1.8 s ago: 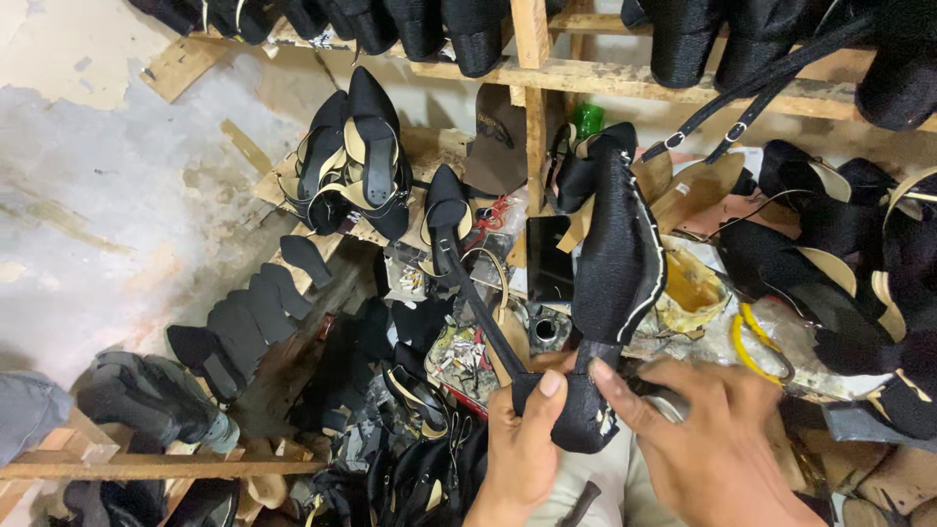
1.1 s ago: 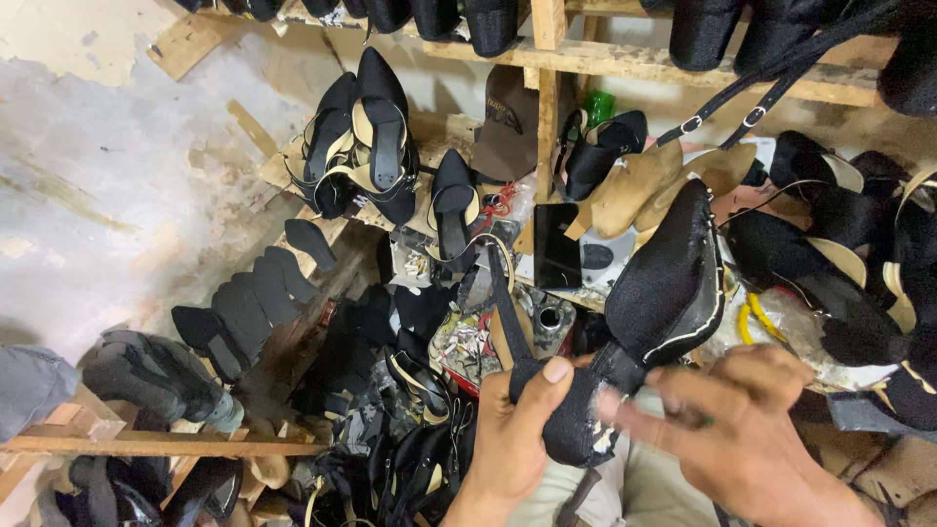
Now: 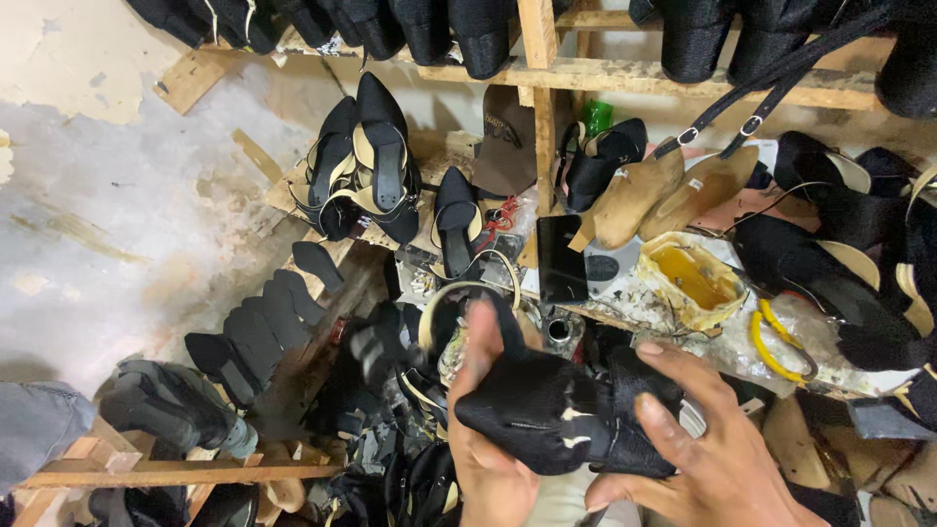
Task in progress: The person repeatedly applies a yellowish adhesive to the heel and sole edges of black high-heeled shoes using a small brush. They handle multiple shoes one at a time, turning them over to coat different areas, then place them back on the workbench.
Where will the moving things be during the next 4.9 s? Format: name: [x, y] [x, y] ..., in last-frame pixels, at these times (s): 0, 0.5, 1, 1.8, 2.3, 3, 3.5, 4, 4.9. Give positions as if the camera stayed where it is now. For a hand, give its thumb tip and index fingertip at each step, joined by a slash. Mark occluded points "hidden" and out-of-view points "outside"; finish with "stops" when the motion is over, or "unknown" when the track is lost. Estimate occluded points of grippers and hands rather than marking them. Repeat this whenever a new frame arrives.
black pointed-toe shoe with ankle strap: [578, 413] [561, 422] [542, 438] [586, 441] [589, 449] [589, 444] [578, 445] stops
left hand: [486, 448]/[485, 364] [491, 423]/[506, 392] [469, 360]/[489, 355] [544, 340]/[560, 345] [562, 352]/[571, 358] [559, 334]/[569, 354] [543, 333]/[552, 342] [543, 333]/[563, 337] [546, 323]/[562, 335]
right hand: [602, 512]/[644, 410] [633, 469]/[590, 408] [628, 394]/[603, 362] [654, 408]/[622, 354] [663, 423]/[611, 383] [661, 423]/[602, 418] [644, 453]/[593, 440] [665, 428]/[610, 408] [653, 438]/[574, 446]

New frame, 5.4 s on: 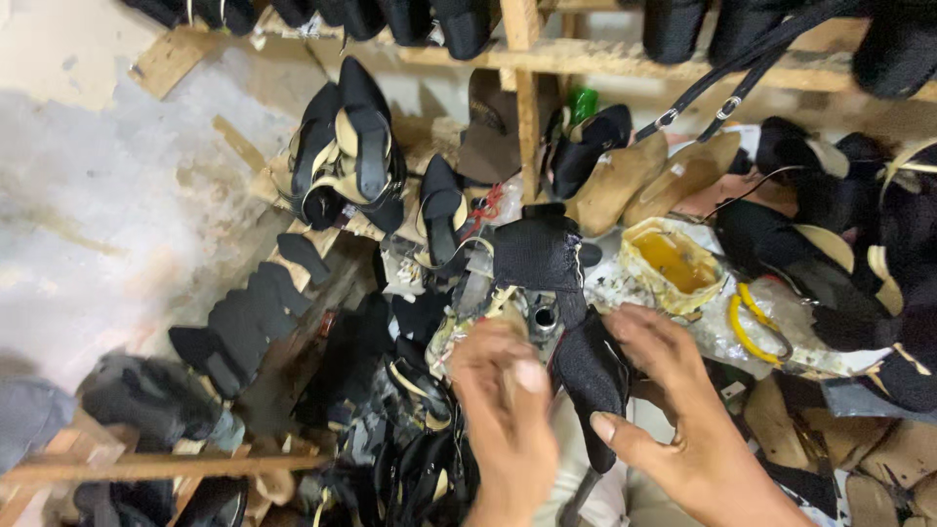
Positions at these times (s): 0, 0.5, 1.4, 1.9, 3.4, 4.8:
black pointed-toe shoe with ankle strap: [578, 337] [519, 365] [580, 366] [575, 362] [540, 366] [558, 364]
left hand: [536, 363]/[515, 335] [469, 365]/[521, 345] [547, 402]/[569, 347] [540, 396]/[557, 339] [503, 347]/[527, 346] [530, 334]/[554, 341]
right hand: [597, 426]/[626, 311] [636, 290]/[661, 250] [674, 375]/[596, 360] [659, 400]/[596, 399] [670, 269]/[690, 254] [629, 417]/[555, 422]

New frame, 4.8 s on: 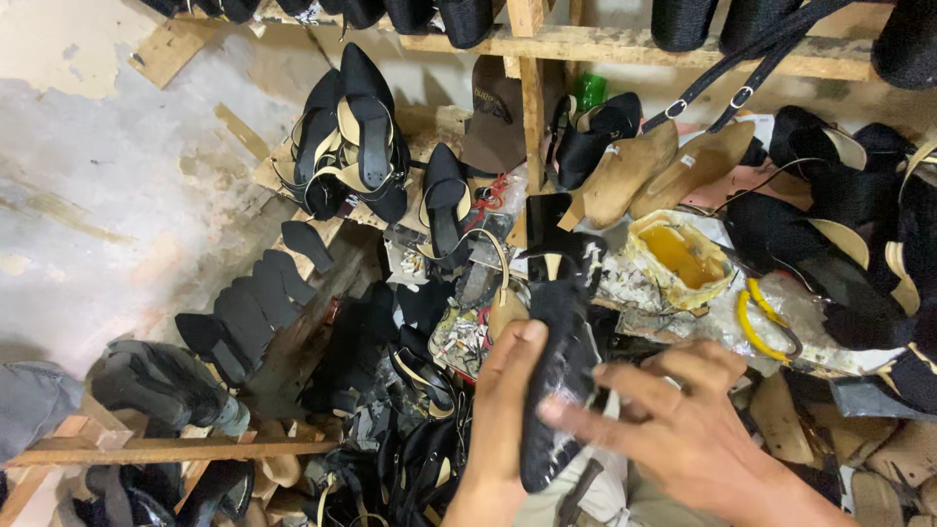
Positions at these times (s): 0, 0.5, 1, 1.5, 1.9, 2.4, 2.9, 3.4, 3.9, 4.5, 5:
black pointed-toe shoe with ankle strap: [559, 359] [533, 357] [573, 348] [580, 353] [581, 357] [582, 321] [528, 323] [522, 325] [566, 336] [590, 356] [591, 392]
left hand: [532, 327]/[556, 335] [497, 332]/[526, 320] [545, 315]/[568, 314] [553, 320]/[575, 321] [559, 318]/[576, 320] [535, 304]/[535, 295] [531, 332]/[517, 293] [518, 358]/[518, 328] [571, 373]/[569, 343] [590, 399]/[591, 356] [576, 405]/[594, 377]
right hand: [631, 413]/[555, 416] [660, 266]/[681, 263] [653, 391]/[591, 347] [671, 365]/[608, 339] [662, 368]/[596, 378] [596, 395]/[655, 334] [624, 329]/[670, 234] [666, 260]/[683, 265] [647, 406]/[594, 354] [647, 356]/[596, 357] [687, 323]/[600, 339]

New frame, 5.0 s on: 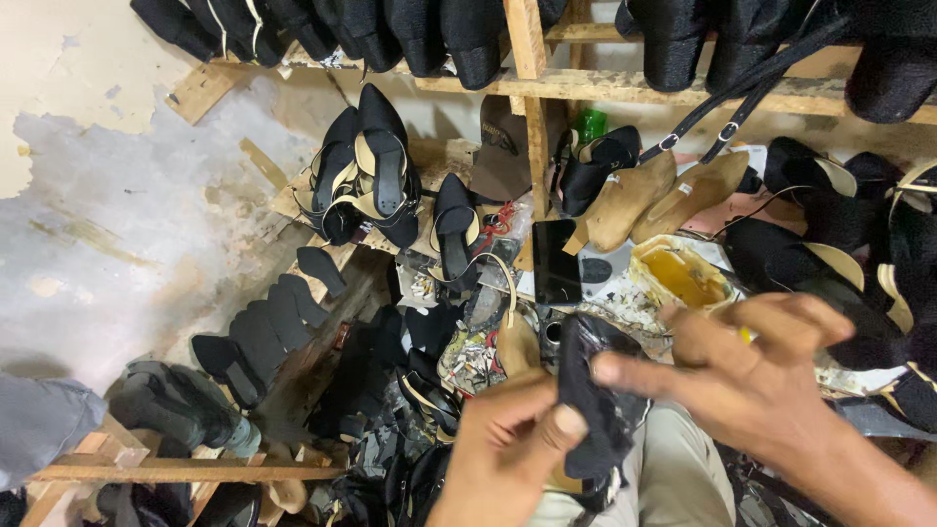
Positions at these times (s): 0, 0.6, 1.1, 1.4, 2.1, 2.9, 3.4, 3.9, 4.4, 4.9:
black pointed-toe shoe with ankle strap: [594, 405] [571, 401] [519, 370] [530, 388] [575, 370] [569, 410] [548, 415] [522, 374] [549, 402] [574, 415]
left hand: [580, 417]/[597, 391] [550, 400]/[563, 403] [490, 350]/[512, 349] [501, 351]/[514, 375] [562, 356]/[565, 342] [552, 364]/[562, 383] [516, 352]/[542, 358] [497, 344]/[514, 335] [520, 330]/[550, 343] [547, 338]/[573, 362]
right hand: [686, 340]/[602, 354] [653, 374]/[575, 389] [644, 305]/[659, 270] [666, 299]/[677, 276] [638, 365]/[581, 306] [648, 373]/[580, 396] [637, 385]/[576, 372] [660, 284]/[681, 262] [671, 287]/[671, 287] [666, 369]/[578, 348]

